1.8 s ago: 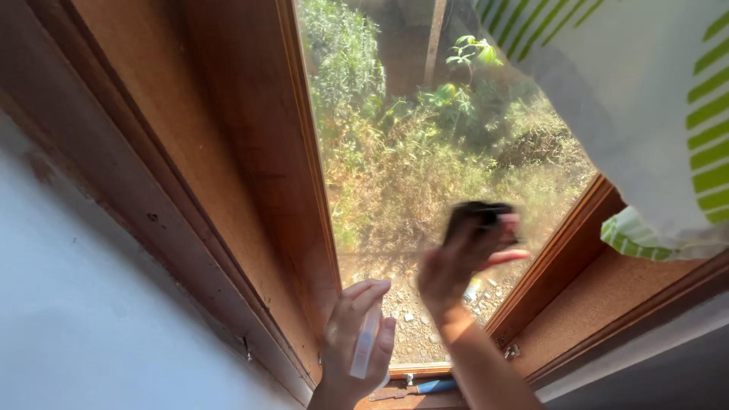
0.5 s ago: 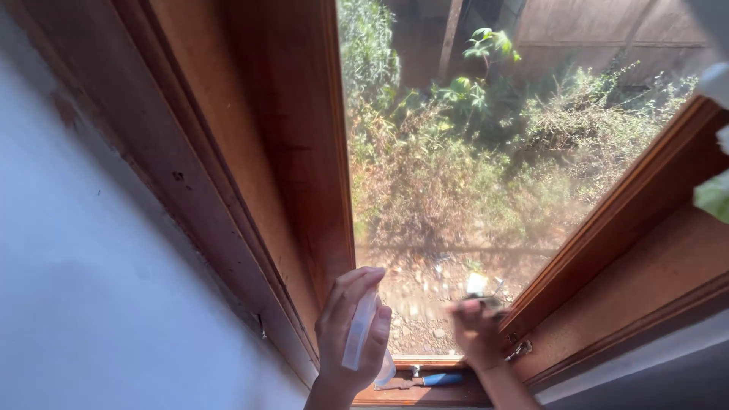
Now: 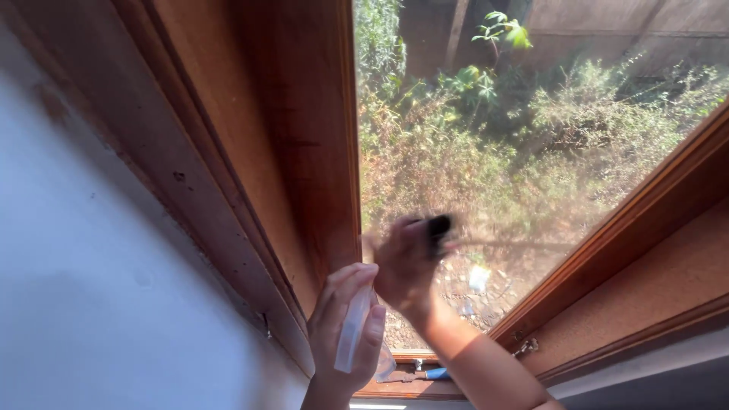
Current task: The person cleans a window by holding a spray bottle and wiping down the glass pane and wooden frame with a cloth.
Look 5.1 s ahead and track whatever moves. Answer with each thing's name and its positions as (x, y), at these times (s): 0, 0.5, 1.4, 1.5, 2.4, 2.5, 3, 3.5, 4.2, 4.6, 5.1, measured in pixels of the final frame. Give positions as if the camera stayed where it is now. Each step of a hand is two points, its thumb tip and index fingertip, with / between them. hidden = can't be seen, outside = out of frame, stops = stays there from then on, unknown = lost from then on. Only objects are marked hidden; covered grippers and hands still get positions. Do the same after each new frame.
clear plastic spray bottle: (358, 330) (363, 338) (370, 340) (371, 340) (389, 333) (388, 333) (382, 338) (394, 332) (392, 328) (400, 333) (399, 357)
dark olive cleaning cloth: (433, 232) (469, 311) (407, 294) (436, 294) (431, 299) (395, 300) (513, 320) (403, 312) (492, 319) (497, 321) (504, 325)
left hand: (378, 307)/(371, 271) (386, 313)/(379, 276) (395, 313)/(387, 277) (395, 312)/(387, 277) (409, 311)/(405, 276) (407, 312)/(405, 278) (405, 312)/(398, 278) (414, 311)/(409, 275) (413, 306)/(410, 273) (420, 313)/(416, 280) (416, 339)/(412, 309)
right hand: (394, 243)/(393, 225) (459, 323)/(451, 317) (396, 304)/(386, 302) (420, 314)/(414, 304) (405, 313)/(406, 298) (376, 329)/(372, 311) (474, 315)/(479, 314) (384, 330)/(382, 314) (467, 319)/(480, 316) (375, 336)/(378, 314) (483, 326)/(495, 320)

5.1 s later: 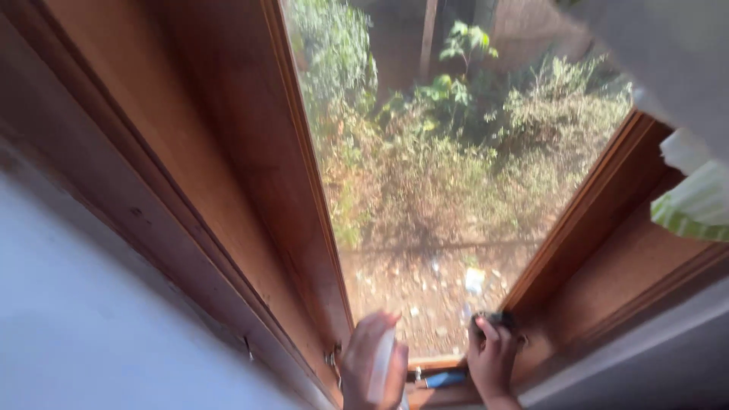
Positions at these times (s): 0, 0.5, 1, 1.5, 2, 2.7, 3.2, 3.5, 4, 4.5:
clear plastic spray bottle: (382, 368) (370, 387) outside outside outside outside outside stops
dark olive cleaning cloth: (491, 322) (364, 334) (484, 341) (376, 349) (454, 348) (471, 355) (360, 371) (421, 368) (389, 374) (412, 369)
left hand: (397, 347)/(390, 318) (380, 382)/(371, 359) (373, 405)/(364, 383) (373, 409)/(363, 385) (384, 404)/(375, 386) (368, 407)/(360, 388) stops
right hand: (471, 327)/(481, 319) (367, 357)/(360, 340) (465, 340)/(476, 339) (378, 367)/(371, 352) (434, 352)/(451, 343) (460, 355)/(474, 347) (365, 380)/(367, 362) (419, 366)/(428, 356) (387, 360)/(404, 350) (412, 354)/(406, 353)

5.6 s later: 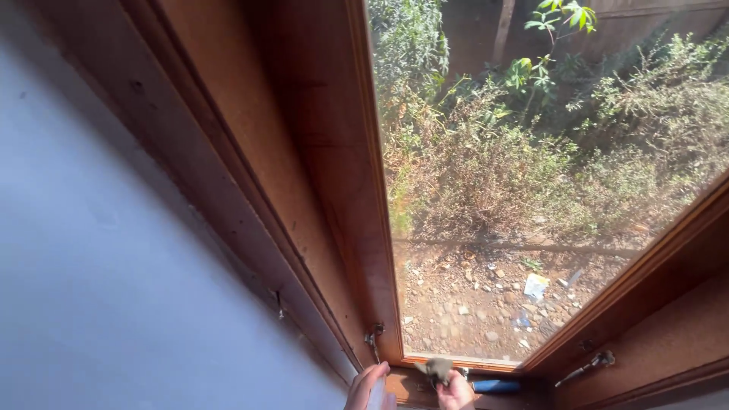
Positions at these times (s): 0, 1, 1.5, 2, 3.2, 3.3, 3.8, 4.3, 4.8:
clear plastic spray bottle: (376, 395) (375, 395) (388, 401) (404, 404) (431, 401) (429, 401) (446, 404) outside (457, 395)
dark olive cleaning cloth: (437, 370) (388, 383) (439, 369) (445, 365) (472, 375) (472, 373) (575, 324) (608, 284) (502, 328)
left hand: (391, 393)/(382, 368) (391, 389)/(379, 364) (402, 395)/(394, 372) (417, 400)/(410, 376) (447, 396)/(442, 372) (447, 401)/(436, 374) (462, 391)/(458, 354) (476, 403)/(473, 358) (477, 379)/(476, 336)
right hand: (441, 345)/(434, 340) (394, 345)/(381, 345) (443, 344)/(435, 343) (455, 352)/(449, 352) (478, 348)/(474, 348) (478, 349)/(474, 350) (566, 327)/(588, 323) (556, 281)/(632, 262) (491, 333)/(493, 317)

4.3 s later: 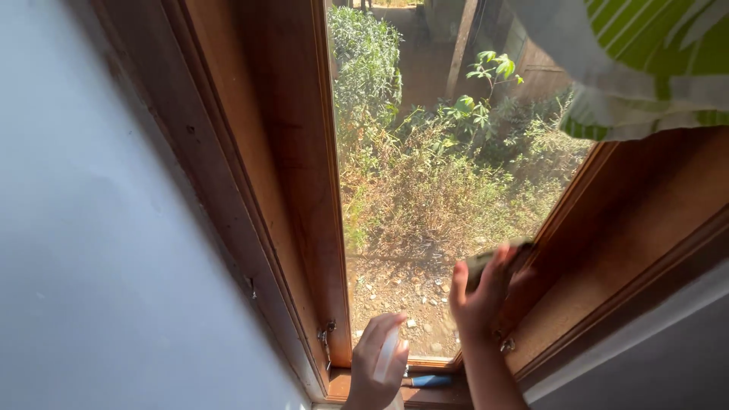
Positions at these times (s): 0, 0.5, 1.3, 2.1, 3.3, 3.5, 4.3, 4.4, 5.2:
clear plastic spray bottle: (387, 358) (387, 340) (382, 318) (345, 299) (316, 299) (330, 305) (340, 307) (341, 306) (348, 310)
dark olive cleaning cloth: (492, 264) (429, 307) (448, 260) (451, 172) (348, 258) (423, 141) (536, 154) (508, 206) (404, 261)
left hand: (402, 348)/(401, 318) (402, 328)/(403, 298) (398, 292)/(395, 264) (363, 273)/(358, 241) (331, 271)/(323, 240) (348, 276)/(344, 244) (359, 279)/(356, 249) (361, 280)/(357, 249) (366, 285)/(365, 253)
right hand: (461, 265)/(505, 248) (422, 313)/(422, 298) (510, 276)/(467, 246) (521, 209)/(464, 171) (362, 279)/(344, 265) (411, 180)/(419, 150) (504, 167)/(543, 143) (499, 201)/(533, 176) (377, 277)/(406, 242)

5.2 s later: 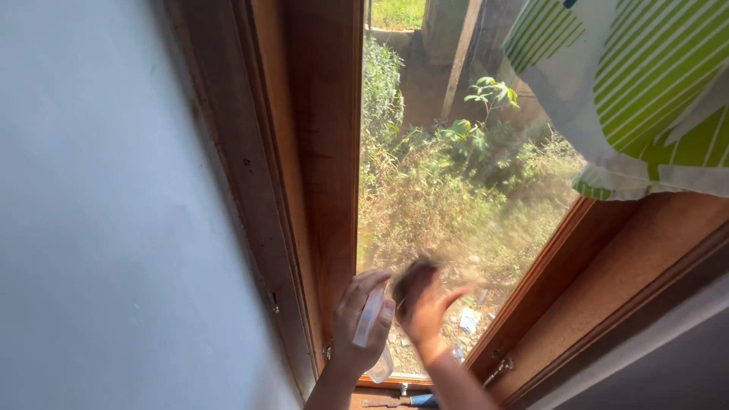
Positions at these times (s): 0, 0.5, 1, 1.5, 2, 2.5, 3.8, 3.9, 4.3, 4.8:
clear plastic spray bottle: (371, 326) (371, 325) (365, 322) (370, 326) (376, 325) (371, 332) (362, 320) (362, 322) (354, 323) (362, 330)
dark olive cleaning cloth: (415, 279) (508, 241) (461, 301) (394, 285) (521, 248) (426, 335) (511, 182) (442, 171) (466, 258) (439, 145)
left hand: (388, 302)/(386, 274) (388, 301)/(388, 274) (380, 299)/(379, 272) (386, 302)/(383, 276) (393, 303)/(391, 277) (386, 307)/(384, 282) (376, 298)/(375, 272) (376, 299)/(375, 273) (369, 299)/(368, 273) (378, 303)/(375, 278)
right hand: (390, 294)/(417, 261) (480, 246)/(533, 251) (440, 305)/(454, 280) (383, 301)/(385, 285) (490, 250)/(515, 238) (416, 346)/(412, 329) (474, 195)/(491, 172) (417, 190)/(419, 166) (458, 258)/(463, 239) (417, 171)/(420, 152)

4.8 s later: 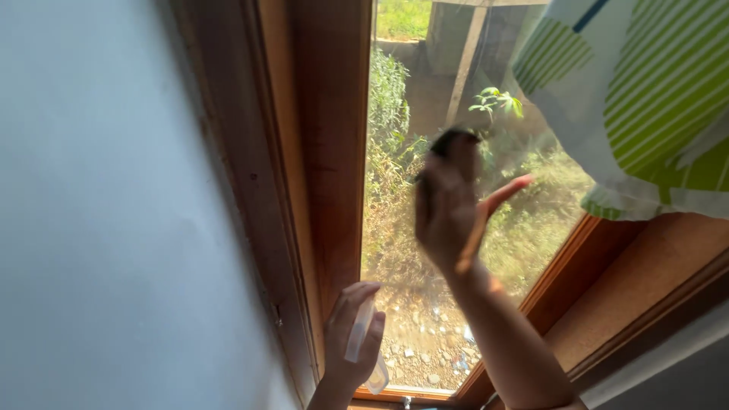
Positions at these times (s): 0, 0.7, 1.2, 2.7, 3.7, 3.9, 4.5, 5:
clear plastic spray bottle: (363, 338) (368, 334) (362, 338) (390, 346) (490, 341) (485, 341) (494, 352) (491, 351)
dark olive cleaning cloth: (449, 149) (552, 144) (378, 257) (533, 241) (547, 283) (514, 333) (550, 297) (581, 244)
left hand: (381, 310)/(378, 285) (385, 311)/(383, 283) (380, 314)/(377, 285) (410, 324)/(407, 295) (518, 327)/(528, 297) (513, 328)/(519, 297) (520, 340)/(532, 309) (517, 336)/(526, 305)
right hand: (425, 176)/(428, 156) (546, 129)/(578, 102) (377, 280)/(370, 260) (512, 258)/(522, 244) (522, 286)/(549, 281) (492, 331)/(513, 325) (530, 300)/(553, 295) (601, 235)/(632, 221)

